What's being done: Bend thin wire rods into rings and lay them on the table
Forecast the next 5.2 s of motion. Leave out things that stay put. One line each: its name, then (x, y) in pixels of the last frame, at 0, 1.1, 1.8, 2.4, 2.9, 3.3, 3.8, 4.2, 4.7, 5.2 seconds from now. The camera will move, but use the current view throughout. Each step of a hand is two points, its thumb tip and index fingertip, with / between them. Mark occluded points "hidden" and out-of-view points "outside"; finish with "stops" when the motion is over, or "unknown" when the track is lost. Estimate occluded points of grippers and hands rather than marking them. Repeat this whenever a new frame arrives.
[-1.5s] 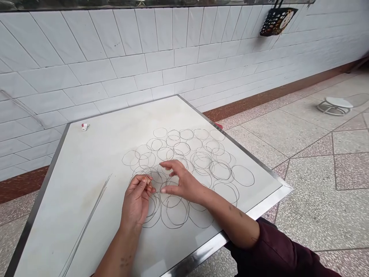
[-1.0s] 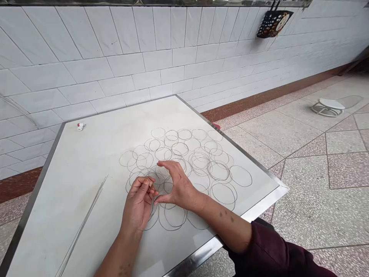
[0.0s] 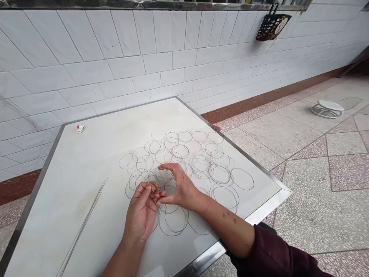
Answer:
left hand: (152, 185)/(151, 191) (154, 184)/(154, 190) (153, 184)/(152, 188) (151, 182)/(151, 181) (147, 181)/(148, 179) (152, 184)/(147, 175) (150, 184)/(146, 175) (150, 185)/(143, 177) (151, 186)/(144, 182) (148, 184)/(139, 181)
right hand: (156, 205)/(160, 168) (159, 199)/(160, 171) (159, 199)/(160, 170) (159, 196)/(162, 168) (159, 199)/(161, 169) (158, 203)/(161, 170) (157, 205)/(160, 170) (154, 203)/(162, 163) (154, 202)/(160, 165) (152, 208)/(160, 166)

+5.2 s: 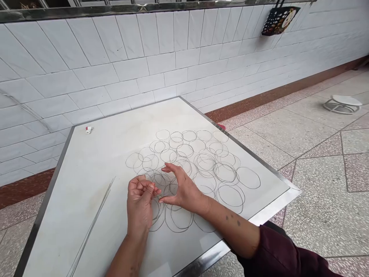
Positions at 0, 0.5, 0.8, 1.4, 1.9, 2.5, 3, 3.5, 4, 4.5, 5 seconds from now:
thin wire ring: (159, 185) (139, 182) (137, 183) (136, 184) (138, 187) hidden hidden hidden hidden hidden hidden
thin bendable wire rod: hidden hidden hidden hidden hidden (95, 219) (91, 223) (75, 234) (74, 253) outside outside
left hand: (154, 182)/(146, 179) (131, 181)/(124, 177) (128, 184)/(124, 179) (124, 185)/(125, 179) (103, 191)/(95, 184) (78, 257)/(73, 243) (69, 266)/(71, 245) (57, 274)/(64, 250) outside/(44, 263) outside/(133, 256) outside
right hand: (158, 205)/(165, 164) (165, 188)/(166, 166) (164, 191)/(163, 170) (164, 192)/(161, 173) (167, 185)/(164, 172) (156, 245)/(148, 244) outside outside outside outside (186, 266)/(181, 257)

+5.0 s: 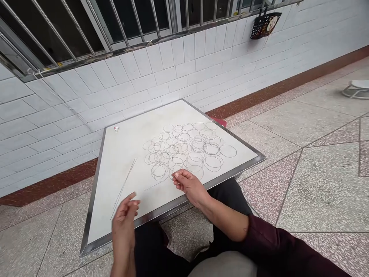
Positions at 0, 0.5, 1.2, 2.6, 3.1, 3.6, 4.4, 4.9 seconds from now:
thin bendable wire rod: (159, 183) (165, 194) (157, 175) (165, 149) (163, 156) stops
left hand: (140, 199)/(137, 193) (156, 196)/(157, 192) (152, 173)/(153, 171) (158, 150)/(162, 147) (161, 154)/(160, 146) (163, 158)/(164, 152) (166, 157)/(168, 156) (164, 156)/(167, 161)
right hand: (175, 174)/(174, 178) (168, 191)/(168, 196) (165, 173)/(166, 178) (171, 150)/(168, 145) (170, 159)/(166, 157) (174, 162)/(167, 163) (174, 163)/(169, 163) (168, 157)/(161, 152)

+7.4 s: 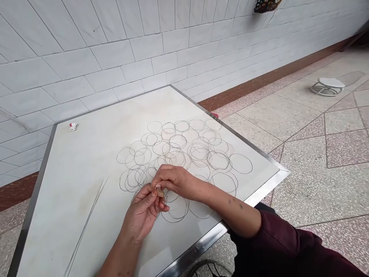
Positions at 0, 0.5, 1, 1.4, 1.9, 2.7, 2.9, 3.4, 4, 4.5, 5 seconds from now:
thin bendable wire rod: (158, 189) (155, 187) (156, 188) (157, 185) (156, 182) (153, 178) (151, 178) (147, 177) (144, 180) (145, 180) (147, 178)
left hand: (159, 193)/(158, 192) (154, 192)/(151, 195) (155, 195)/(151, 194) (156, 195)/(153, 194) (154, 196)/(151, 198) (148, 189)/(145, 192) (146, 189)/(141, 189) (139, 187)/(132, 187) (139, 186)/(134, 189) (139, 185)/(133, 188) (140, 184)/(140, 185)
right hand: (156, 185)/(152, 189) (155, 185)/(151, 188) (158, 183)/(152, 187) (158, 181)/(153, 182) (159, 173)/(156, 176) (161, 172)/(159, 175) (160, 169)/(156, 172) (160, 178)/(156, 176) (154, 191)/(152, 191) (154, 186)/(154, 190) (152, 190)/(151, 194)

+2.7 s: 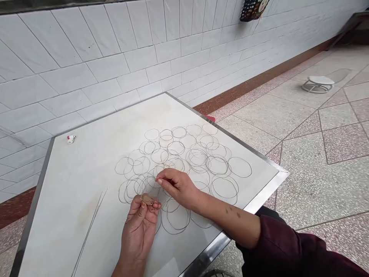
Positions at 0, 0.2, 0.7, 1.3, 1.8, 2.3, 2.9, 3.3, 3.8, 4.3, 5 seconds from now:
thin bendable wire rod: (152, 189) (150, 189) (145, 188) (143, 191) (144, 191) (146, 189) (147, 190) (148, 189) (147, 190) stops
left hand: (147, 201)/(144, 204) (145, 201)/(140, 201) (138, 199)/(131, 199) (138, 198)/(133, 201) (138, 197)/(132, 201) (139, 196)/(139, 197) (142, 197)/(138, 200) (145, 197)/(140, 199) (142, 196)/(138, 199) (141, 196)/(137, 200) (136, 195)/(134, 198)
right hand: (159, 181)/(158, 186) (158, 179)/(155, 183) (158, 189)/(154, 186) (153, 203)/(152, 202) (153, 198)/(153, 201) (151, 201)/(151, 206) (154, 198)/(151, 204) (153, 198)/(154, 204) (153, 198)/(151, 203) (152, 200)/(155, 204) (151, 206)/(152, 195)

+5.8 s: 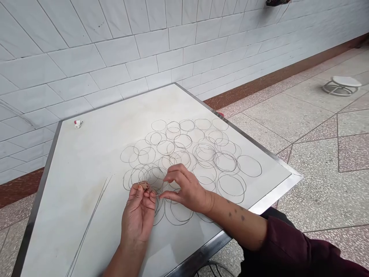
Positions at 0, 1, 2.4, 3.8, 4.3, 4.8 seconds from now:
thin bendable wire rod: (152, 181) (154, 179) (159, 184) (162, 184) (168, 193) (168, 194)
left hand: (143, 185)/(138, 188) (146, 186)/(140, 188) (154, 190)/(151, 192) (155, 191)/(156, 197) (164, 197)/(167, 202) (165, 196)/(168, 202)
right hand: (160, 198)/(164, 182) (165, 183)/(167, 181) (158, 214)/(161, 161) (168, 191)/(160, 169) (164, 197)/(159, 197) (166, 195)/(161, 194)

